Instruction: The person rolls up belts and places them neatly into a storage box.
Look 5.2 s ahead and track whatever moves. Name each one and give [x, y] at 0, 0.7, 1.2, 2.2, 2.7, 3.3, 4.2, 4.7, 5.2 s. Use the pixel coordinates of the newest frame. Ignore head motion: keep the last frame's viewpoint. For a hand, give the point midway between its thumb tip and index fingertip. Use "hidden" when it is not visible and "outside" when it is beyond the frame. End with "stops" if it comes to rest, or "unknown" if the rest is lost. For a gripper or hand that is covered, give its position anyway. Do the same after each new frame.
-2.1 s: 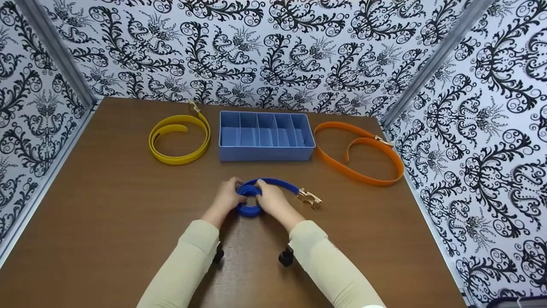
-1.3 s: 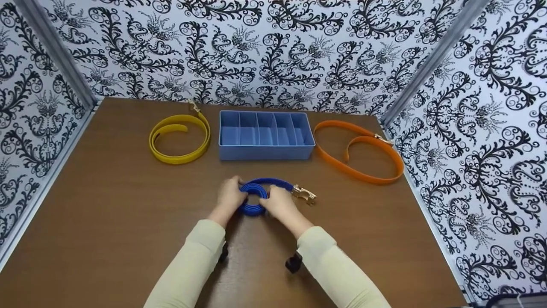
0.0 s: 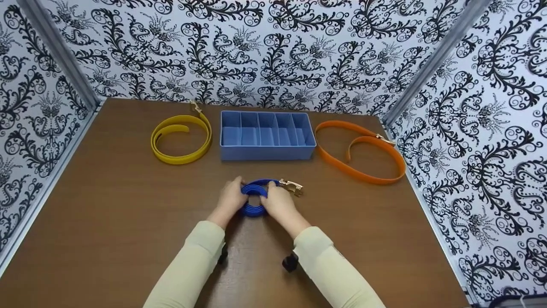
blue belt with gold buckle: [254, 190] [252, 190] [252, 192] [249, 188] [251, 189] [251, 189] [256, 196] [256, 185] [250, 173]
left hand: [247, 193] [247, 192] [249, 192] [245, 192] [245, 189] [245, 190] [254, 184] [257, 179] [249, 171]

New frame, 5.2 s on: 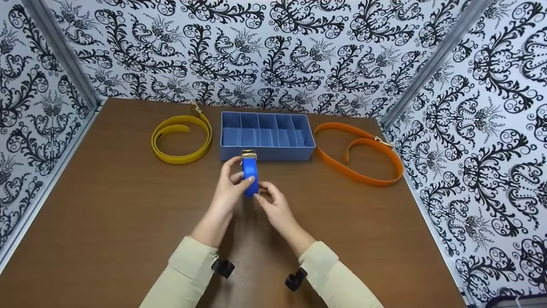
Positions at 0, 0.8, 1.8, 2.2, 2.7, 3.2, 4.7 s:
blue belt with gold buckle: [250, 173] [242, 154] [231, 129] [233, 132] [234, 132] [229, 131] [229, 131]
yellow belt with gold buckle: [182, 137] [182, 137] [182, 137] [182, 137] [182, 137] [182, 137] [185, 158]
left hand: [249, 170] [240, 158] [231, 133] [231, 137] [233, 136] [217, 132] [189, 183]
right hand: [256, 191] [260, 168] [275, 158] [275, 160] [275, 160] [275, 161] [252, 179]

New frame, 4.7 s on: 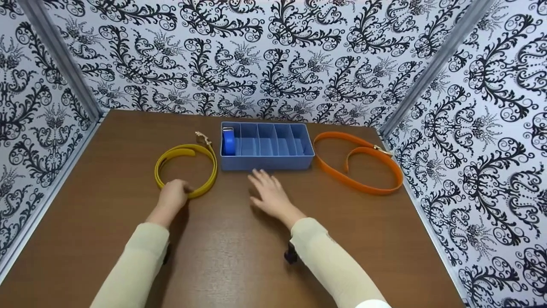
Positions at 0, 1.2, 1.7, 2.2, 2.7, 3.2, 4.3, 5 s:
yellow belt with gold buckle: [185, 169] [198, 189] [208, 194] [226, 196] [237, 205] [237, 214] [246, 219] [257, 185]
left hand: [189, 194] [195, 220] [205, 222] [218, 223] [218, 221] [210, 216] [204, 210] [223, 215]
right hand: [252, 189] [228, 206] [241, 209] [262, 211] [282, 211] [308, 209] [306, 222] [293, 207]

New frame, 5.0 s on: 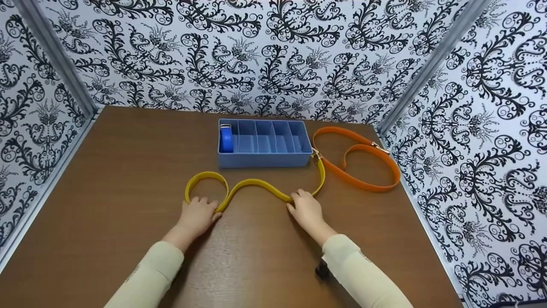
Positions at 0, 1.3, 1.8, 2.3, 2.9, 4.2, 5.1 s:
yellow belt with gold buckle: [255, 182] [282, 189] [283, 190] [282, 190] stops
left hand: [220, 213] [251, 215] [253, 213] [254, 213] [252, 211] [226, 213] [207, 198]
right hand: [291, 204] [256, 207] [255, 204] [254, 203] [252, 201] [252, 203] [258, 214]

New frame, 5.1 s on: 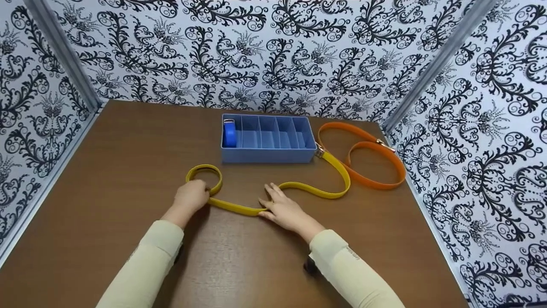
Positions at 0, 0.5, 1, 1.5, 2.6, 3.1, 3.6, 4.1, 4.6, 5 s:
yellow belt with gold buckle: [282, 187] [270, 208] [274, 198] [275, 194] [291, 165] [291, 165] [291, 165] [291, 168] [286, 165] [280, 168]
left hand: [210, 193] [186, 192] [203, 202] [208, 208] [248, 208] [235, 191] [232, 193] [229, 191] [227, 184] [215, 181]
right hand: [261, 209] [281, 207] [282, 197] [281, 191] [254, 196] [255, 195] [252, 193] [250, 193] [248, 195] [250, 202]

